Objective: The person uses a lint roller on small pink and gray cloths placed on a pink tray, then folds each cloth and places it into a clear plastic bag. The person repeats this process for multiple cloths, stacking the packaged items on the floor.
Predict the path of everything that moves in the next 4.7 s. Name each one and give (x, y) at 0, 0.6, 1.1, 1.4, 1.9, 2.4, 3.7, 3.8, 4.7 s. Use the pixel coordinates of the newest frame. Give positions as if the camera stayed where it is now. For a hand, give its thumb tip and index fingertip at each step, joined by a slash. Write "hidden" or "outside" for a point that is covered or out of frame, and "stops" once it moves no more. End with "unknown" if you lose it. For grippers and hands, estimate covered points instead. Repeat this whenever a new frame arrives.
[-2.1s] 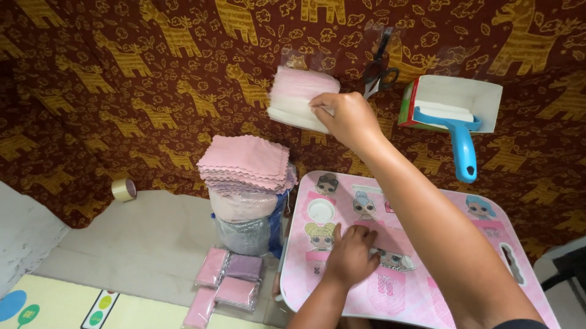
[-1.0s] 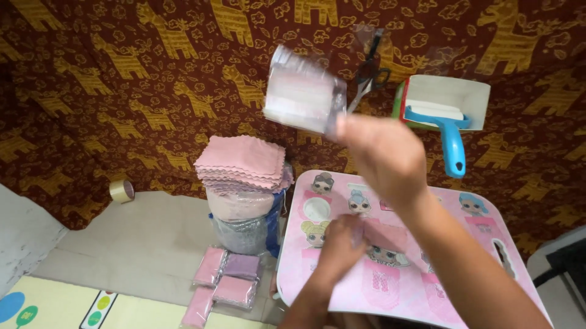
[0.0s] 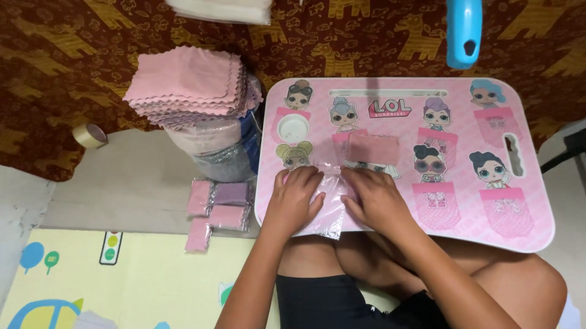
clear plastic bag: (327, 203) (328, 202) (325, 200) (326, 208) (336, 199) (340, 202) (343, 220) (345, 219) (345, 224)
folded pink cloth: (373, 149) (373, 149) (373, 149) (373, 149) (373, 149) (373, 149) (378, 175) (374, 176) (364, 188)
left hand: (323, 194)/(323, 175) (324, 198)/(321, 179) (322, 240)/(330, 227) (294, 194)/(304, 188) (335, 203)/(338, 198) (332, 204)/(334, 199) (359, 210)/(353, 196) (360, 209)/(355, 195) (359, 207)/(359, 188)
right hand: (347, 199)/(342, 172) (346, 201)/(343, 171) (344, 212)/(349, 180) (352, 202)/(357, 164) (354, 189)/(352, 173) (353, 196)/(352, 189) (382, 181)/(377, 164) (372, 186)/(373, 164) (365, 209)/(359, 182)

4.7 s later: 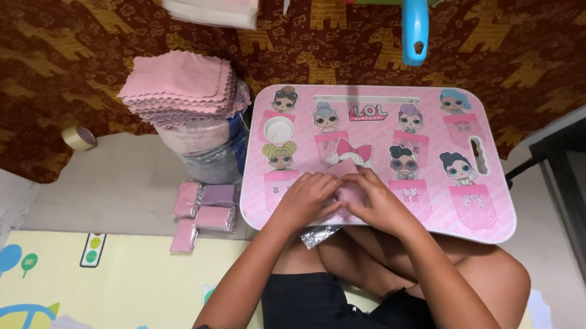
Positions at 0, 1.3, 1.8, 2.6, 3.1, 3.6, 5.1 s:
clear plastic bag: (330, 219) (341, 243) (345, 237) (338, 240) (338, 235) (337, 226) (348, 198)
folded pink cloth: (347, 186) (361, 204) (369, 212) (356, 215) (357, 207) (341, 213) (342, 200)
left hand: (342, 203)/(342, 185) (295, 210)/(336, 185) (303, 212)/(341, 188) (306, 212)/(349, 196) (307, 200)/(355, 186) (308, 187)/(354, 184) (322, 185)/(332, 164)
right hand: (349, 205)/(342, 180) (354, 221)/(370, 177) (362, 206)/(375, 188) (351, 208)/(354, 171) (361, 196)/(363, 160) (351, 218)/(351, 178) (365, 203)/(407, 163)

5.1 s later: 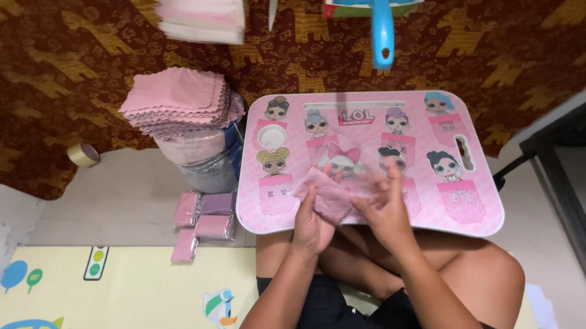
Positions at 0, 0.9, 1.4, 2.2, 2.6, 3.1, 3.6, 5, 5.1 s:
clear plastic bag: (335, 195) (347, 190) (352, 188) (351, 192) (352, 196) (356, 190) (360, 164) (271, 179) (240, 180)
folded pink cloth: (328, 196) (346, 203) (352, 199) (352, 195) (353, 194) (356, 190) (360, 162) (272, 181) (241, 182)
left hand: (310, 183)/(320, 164) (329, 183)/(334, 178) (328, 180)/(335, 174) (324, 183)/(331, 173) (319, 188)/(334, 181) (332, 188)/(327, 167) (304, 166)/(324, 185) (219, 182)/(219, 165) (206, 196)/(202, 175)
right hand: (349, 197)/(389, 158) (373, 189)/(367, 188) (377, 184)/(372, 176) (380, 181)/(373, 173) (388, 184)/(380, 181) (391, 178)/(381, 177) (384, 175)/(382, 164) (292, 181)/(284, 166) (262, 182)/(250, 167)

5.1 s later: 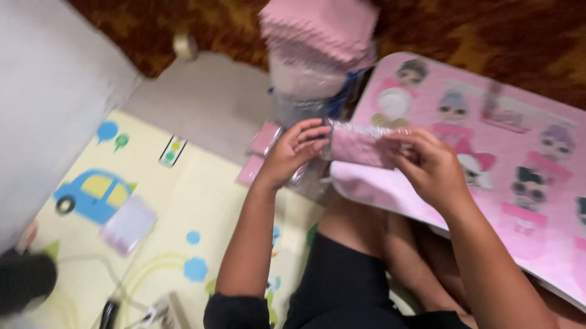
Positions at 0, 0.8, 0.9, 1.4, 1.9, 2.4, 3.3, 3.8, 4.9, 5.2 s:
clear plastic bag: (363, 144) (262, 145) (258, 148) (246, 170) (251, 173) stops
folded pink cloth: (363, 147) (260, 145) (256, 148) (246, 170) (251, 173) stops
gray cloth: hidden hidden hidden hidden hidden hidden hidden hidden (446, 106) (488, 180)
left hand: (320, 146)/(319, 121) (268, 160)/(255, 146) (266, 160)/(251, 145) (238, 172)/(236, 165) (246, 176)/(242, 170) (247, 174)/(242, 165) (247, 153)/(241, 145) (322, 34)/(326, 16) (422, 84)/(445, 69) (459, 154)/(460, 120)
right hand: (389, 157)/(387, 137) (279, 166)/(280, 152) (276, 170)/(278, 158) (303, 156)/(305, 140) (306, 158)/(306, 142) (307, 158)/(306, 141) (303, 160)/(302, 140) (352, 38)/(352, 25) (502, 102)/(542, 56) (532, 159)/(560, 129)

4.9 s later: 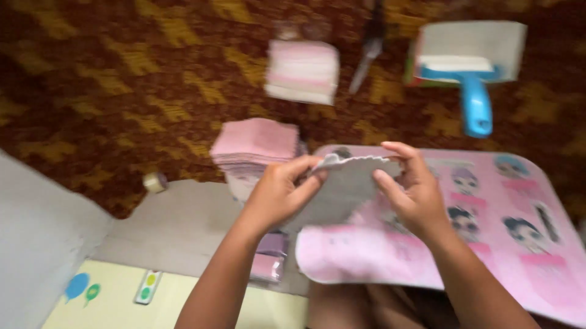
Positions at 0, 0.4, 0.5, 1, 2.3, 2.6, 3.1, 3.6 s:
gray cloth: (346, 187) (423, 226) (423, 230) (423, 221) (427, 225) (422, 223) stops
blue lint roller: (470, 84) (470, 84) (470, 84) (470, 84) (445, 215) (442, 199) (441, 194) (450, 229)
left hand: (321, 179)/(331, 166) (391, 212)/(381, 185) (392, 219)/(389, 197) (404, 233)/(399, 198) (413, 244)/(404, 203) stops
right hand: (383, 173)/(390, 141) (443, 200)/(449, 173) (441, 222)/(449, 195) (429, 229)/(433, 203) (445, 246)/(443, 222) (444, 226)/(440, 206) (444, 222)/(441, 200) (453, 270)/(450, 240)

